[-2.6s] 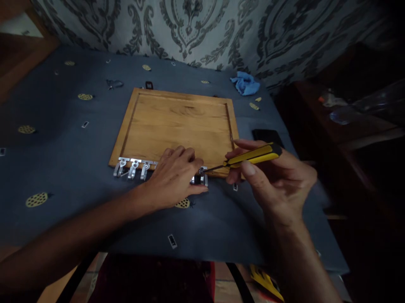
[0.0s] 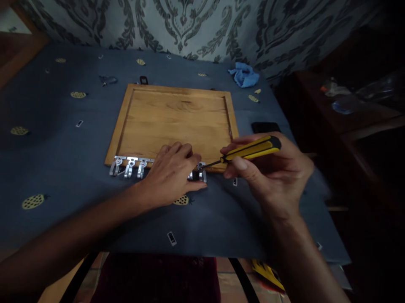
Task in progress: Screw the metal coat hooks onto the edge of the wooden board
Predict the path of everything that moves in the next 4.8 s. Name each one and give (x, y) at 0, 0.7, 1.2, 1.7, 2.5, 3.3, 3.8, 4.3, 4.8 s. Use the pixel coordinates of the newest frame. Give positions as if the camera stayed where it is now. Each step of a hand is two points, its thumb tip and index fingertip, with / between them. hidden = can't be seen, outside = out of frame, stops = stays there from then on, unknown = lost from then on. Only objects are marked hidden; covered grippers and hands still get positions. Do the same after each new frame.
yellow and black screwdriver: (243, 152) (252, 152) (247, 153) (246, 151) (271, 151) (245, 154) (242, 157) (254, 152) (245, 151)
right hand: (226, 157)/(234, 146) (235, 152)/(250, 157) (225, 155)/(242, 158) (225, 153)/(240, 156) (248, 147)/(254, 160) (217, 157)/(232, 155) (216, 163)/(225, 162) (230, 152)/(240, 153) (221, 156)/(232, 152)

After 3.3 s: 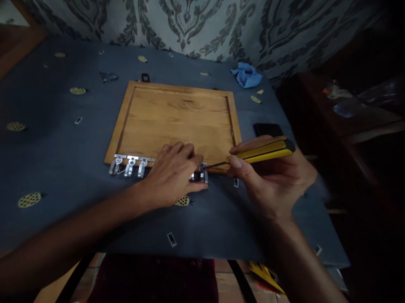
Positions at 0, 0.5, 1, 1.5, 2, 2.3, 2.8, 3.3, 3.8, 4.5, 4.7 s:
yellow and black screwdriver: (250, 156) (246, 159) (260, 154) (250, 152) (250, 151) (248, 157) (249, 164) (254, 155) (249, 156) (273, 158) (259, 155)
right hand: (221, 157)/(236, 156) (219, 164)/(229, 163) (234, 153)/(245, 154) (224, 156)/(236, 153) (234, 154)/(232, 146) (226, 158)/(231, 157) (220, 160)/(237, 166) (235, 153)/(236, 152) (235, 156)/(230, 149) (250, 153)/(248, 161) (241, 152)/(240, 156)

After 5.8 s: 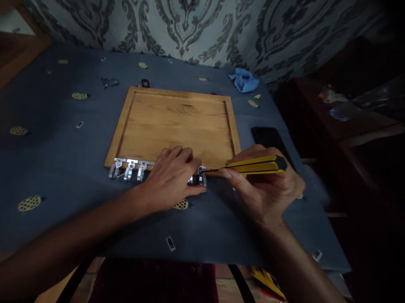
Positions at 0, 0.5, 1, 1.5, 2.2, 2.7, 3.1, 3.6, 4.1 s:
yellow and black screwdriver: (245, 167) (254, 157) (242, 158) (240, 157) (243, 158) (254, 158) (247, 157) (243, 158) (243, 162)
right hand: (215, 165)/(230, 170) (236, 153)/(238, 157) (222, 158)/(225, 160) (217, 161)/(224, 160) (222, 158)/(229, 161) (234, 153)/(236, 158) (225, 156)/(229, 158) (222, 158)/(227, 162) (216, 162)/(231, 170)

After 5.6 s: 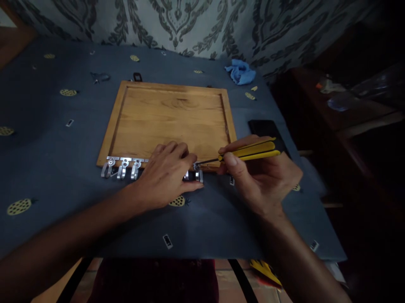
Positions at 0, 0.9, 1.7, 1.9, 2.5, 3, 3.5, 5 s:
yellow and black screwdriver: (239, 153) (251, 149) (240, 149) (240, 150) (241, 147) (235, 148) (235, 151) (243, 150)
right hand: (220, 155)/(225, 160) (233, 147)/(233, 149) (222, 149)/(225, 153) (222, 150)/(225, 155) (218, 149)/(225, 151) (217, 152)/(216, 149) (214, 154)/(213, 157) (225, 150)/(222, 152)

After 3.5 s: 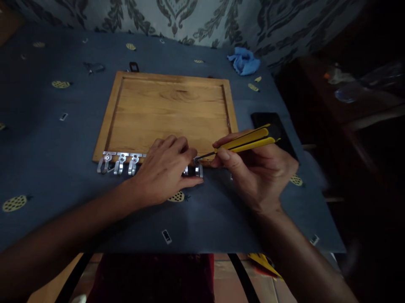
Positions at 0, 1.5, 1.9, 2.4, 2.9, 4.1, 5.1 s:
yellow and black screwdriver: (237, 145) (246, 142) (244, 152) (239, 148) (274, 147) (237, 146) (275, 132)
right hand: (214, 148)/(214, 151) (227, 143)/(223, 145) (210, 155)/(226, 150) (220, 151)/(222, 153) (247, 144)/(248, 153) (214, 156)/(215, 154) (249, 129)/(249, 130)

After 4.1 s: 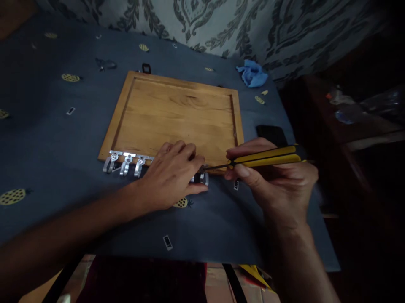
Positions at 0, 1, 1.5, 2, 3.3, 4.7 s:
yellow and black screwdriver: (252, 160) (293, 150) (289, 148) (285, 147) (268, 156) (276, 158)
right hand: (227, 166)/(229, 165) (266, 144)/(264, 144) (262, 142)/(261, 146) (256, 146)/(266, 142) (257, 153)/(252, 149) (263, 152)/(256, 158)

